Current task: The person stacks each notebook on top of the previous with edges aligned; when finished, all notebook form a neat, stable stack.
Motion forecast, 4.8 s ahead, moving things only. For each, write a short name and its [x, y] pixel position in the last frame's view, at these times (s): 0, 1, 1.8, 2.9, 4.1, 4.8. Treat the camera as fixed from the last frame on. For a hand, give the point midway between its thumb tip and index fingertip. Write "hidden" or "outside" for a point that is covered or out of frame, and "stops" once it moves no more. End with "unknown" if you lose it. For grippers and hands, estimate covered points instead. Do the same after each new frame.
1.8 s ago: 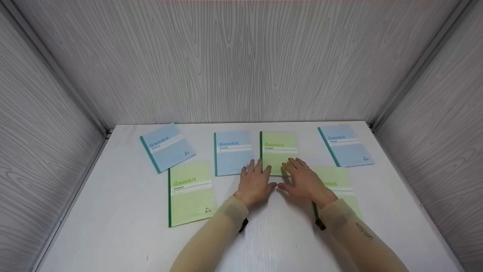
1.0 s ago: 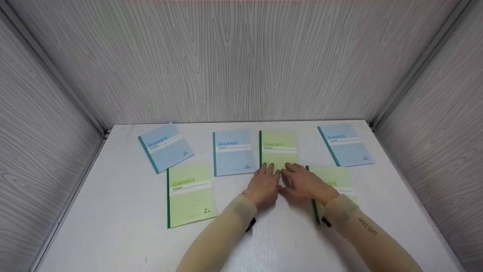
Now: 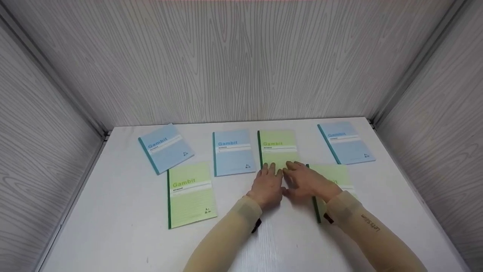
green Gambit notebook: [336, 187] [336, 187] [334, 192] [337, 190] [331, 182] [316, 177]
left hand: [279, 175] [300, 179] [317, 184] [318, 184] [309, 177] [294, 175]
right hand: [279, 175] [327, 173] [345, 185] [347, 184] [344, 181] [331, 173]

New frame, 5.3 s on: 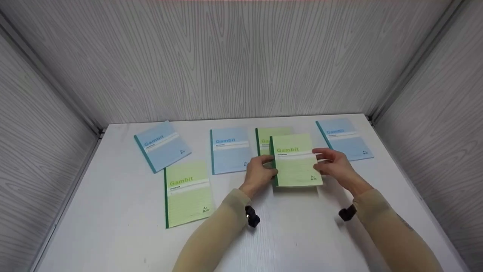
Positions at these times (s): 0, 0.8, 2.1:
green Gambit notebook: [295, 159] [281, 148] [279, 148]
left hand: [272, 160] [260, 149] [271, 144]
right hand: [309, 155] [293, 145] [307, 148]

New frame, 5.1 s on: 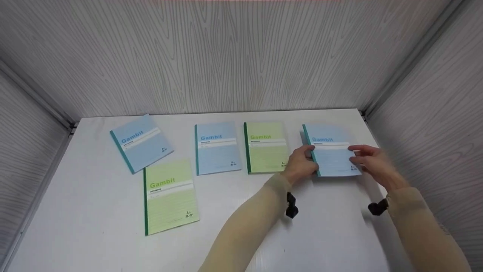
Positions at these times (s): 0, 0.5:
blue Gambit notebook: [331, 150] [310, 148]
left hand: [310, 154] [287, 153]
right hand: [345, 149] [325, 147]

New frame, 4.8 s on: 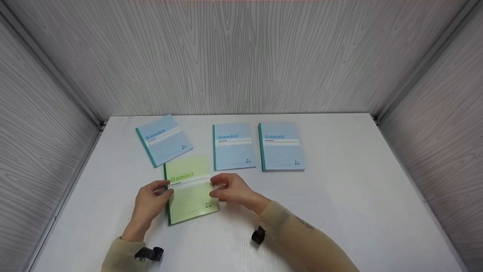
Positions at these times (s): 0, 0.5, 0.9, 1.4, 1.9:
green Gambit notebook: [191, 189] [191, 191] [191, 189] [200, 187] [214, 184]
left hand: [169, 183] [164, 182] [168, 178] [174, 177] [188, 177]
right hand: [206, 184] [207, 185] [205, 187] [215, 182] [228, 177]

